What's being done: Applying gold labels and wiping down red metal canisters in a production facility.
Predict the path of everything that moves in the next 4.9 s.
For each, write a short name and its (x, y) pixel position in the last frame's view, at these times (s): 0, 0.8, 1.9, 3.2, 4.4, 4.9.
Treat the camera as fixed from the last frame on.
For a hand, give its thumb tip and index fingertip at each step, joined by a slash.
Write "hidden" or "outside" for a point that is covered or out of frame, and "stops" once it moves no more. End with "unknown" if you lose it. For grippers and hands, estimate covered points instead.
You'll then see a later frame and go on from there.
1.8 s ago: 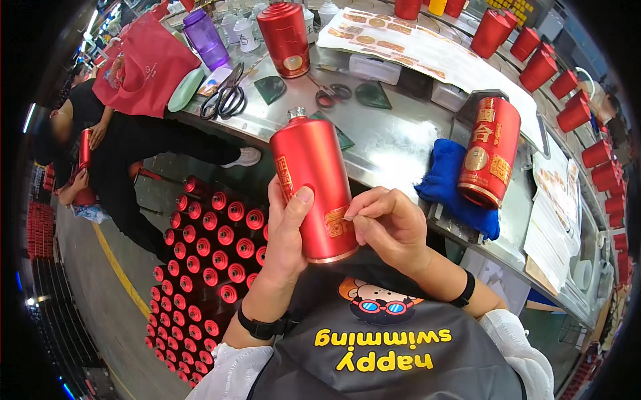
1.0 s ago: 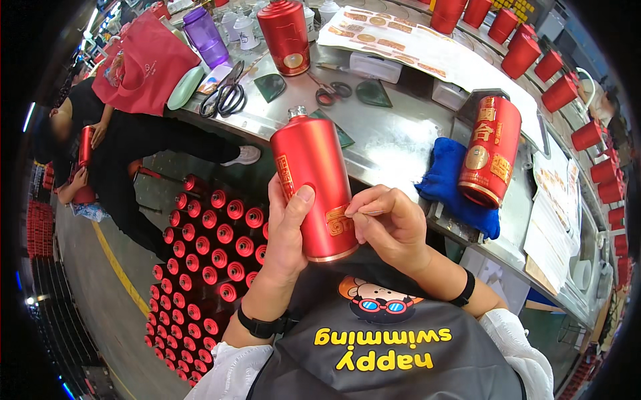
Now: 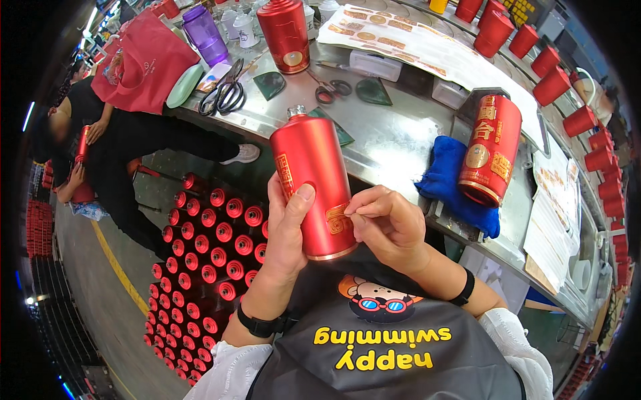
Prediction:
thin metal needle tool: (342, 214) (342, 213) (340, 211) (356, 214) (351, 213) (347, 212)
right hand: (354, 219)/(360, 213) (354, 218)/(360, 214) (353, 218)/(358, 213) (372, 204)/(377, 199) (372, 203)/(378, 202) (365, 206)/(372, 204)

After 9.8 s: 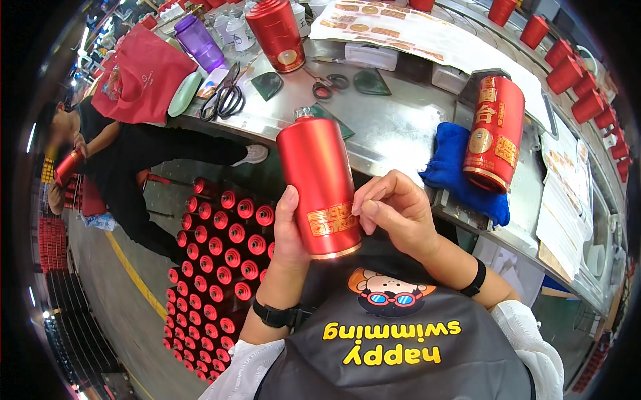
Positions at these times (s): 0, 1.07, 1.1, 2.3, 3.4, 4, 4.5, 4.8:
red metal canister with gold labels: (319, 187) (318, 184) (318, 184) (306, 189) (298, 211) (336, 252) stops
large green plastic scraper: (335, 123) (335, 123) (335, 123) (335, 123) (344, 163) (347, 266) stops
thin metal needle tool: (350, 215) (347, 215) (346, 215) hidden hidden (399, 128) stops
left hand: (286, 186)/(326, 168) (295, 181)/(312, 163) (296, 181)/(313, 163) (291, 190)/(294, 168) (281, 208)/(295, 193) (326, 250)/(330, 235) stops
right hand: (368, 206)/(373, 203) (364, 208)/(364, 205) (364, 208)/(366, 205) (405, 144)/(400, 133) (341, 167)/(345, 155) (352, 275)/(359, 262) (352, 281)/(360, 266) (359, 278)/(354, 266)

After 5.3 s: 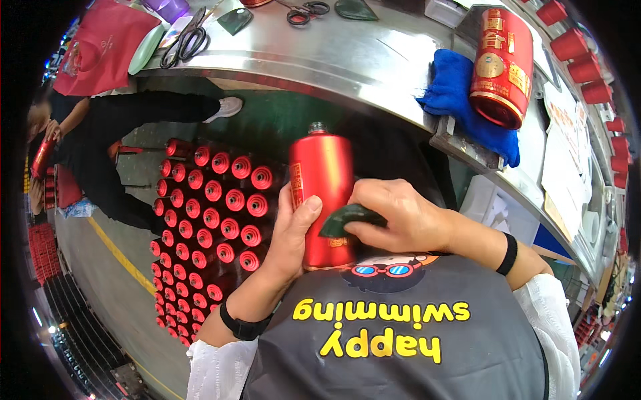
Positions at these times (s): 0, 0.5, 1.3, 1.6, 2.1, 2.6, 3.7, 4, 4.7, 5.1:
red metal canister with gold labels: (322, 196) (323, 194) (303, 176) (296, 160) (296, 153) (290, 149) (276, 148) (277, 149) (281, 154) (282, 153)
large green plastic scraper: (347, 219) (348, 215) (354, 188) (346, 171) (347, 163) (344, 160) (337, 149) (337, 147) (340, 151) (342, 149)
left hand: (316, 195)/(313, 175) (314, 194)/(310, 176) (300, 180)/(285, 155) (294, 169)/(274, 141) (299, 164)/(270, 133) (287, 161)/(270, 129) (238, 163)/(288, 128) (231, 164)/(284, 130) (235, 165)/(290, 133) unknown
right hand: (355, 227)/(357, 213) (355, 221)/(358, 207) (330, 216)/(338, 156) (313, 199)/(325, 147) (319, 196)/(322, 137) (318, 190)/(318, 133) (316, 185)/(307, 126) (318, 173)/(305, 124) (316, 189)/(309, 130) (319, 183)/(311, 130)

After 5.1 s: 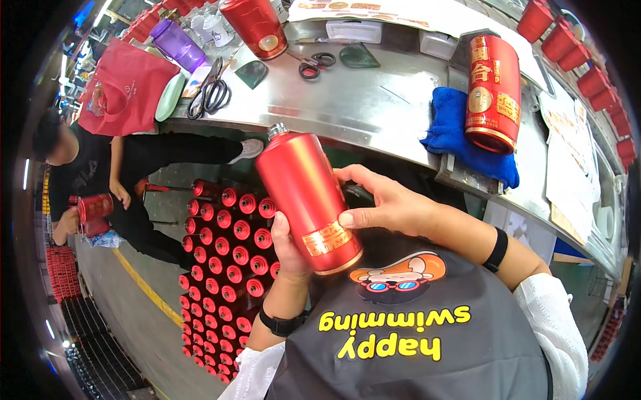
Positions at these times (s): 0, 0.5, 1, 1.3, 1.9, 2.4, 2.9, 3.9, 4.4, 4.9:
red metal canister with gold labels: (307, 201) (311, 203) (320, 214) (334, 224) (345, 230) (351, 230) stops
large green plastic scraper: (358, 196) (358, 195) (378, 200) (369, 223) (373, 281) (368, 284) (369, 279) (406, 213) (364, 267) (397, 212)
right hand: (341, 225)/(331, 178) (339, 222)/(333, 183) (380, 197)/(379, 184) (375, 233)/(375, 211) (401, 276)/(393, 266) (401, 285)/(398, 273) (396, 276)/(392, 265) (412, 229)/(410, 213) (386, 270)/(386, 256) (402, 226)/(401, 213)

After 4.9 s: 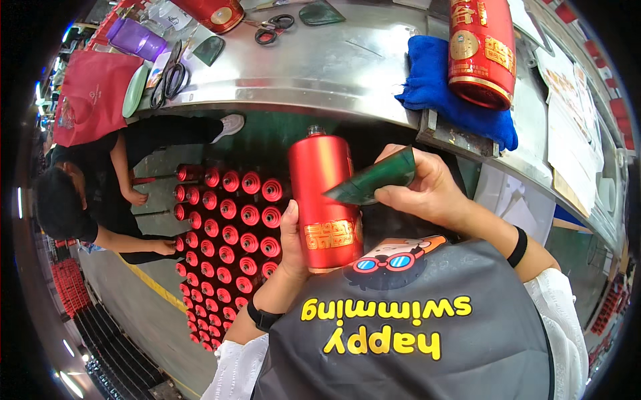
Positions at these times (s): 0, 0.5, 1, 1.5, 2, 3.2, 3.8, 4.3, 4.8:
red metal canister with gold labels: (325, 202) (326, 202) (322, 202) (318, 201) (323, 204) (315, 202) (302, 201) (280, 185) (268, 172)
large green plastic scraper: (376, 179) (373, 188) (337, 212) (337, 205) (348, 171) (320, 72) (358, 68) stops
left hand: (285, 198)/(341, 188) (284, 198)/(336, 186) (284, 199)/(333, 187) (286, 201)/(333, 188) (285, 204)/(335, 187) (280, 202)/(332, 185) (266, 201)/(319, 180) (237, 190)/(293, 160) (223, 180)/(280, 144)
right hand: (379, 196)/(377, 181) (377, 199)/(368, 174) (347, 223)/(344, 207) (345, 215)/(341, 197) (354, 183)/(337, 162) (327, 79)/(319, 58) (366, 39)/(367, 40) (352, 28)/(351, 25) (327, 81)/(319, 78)

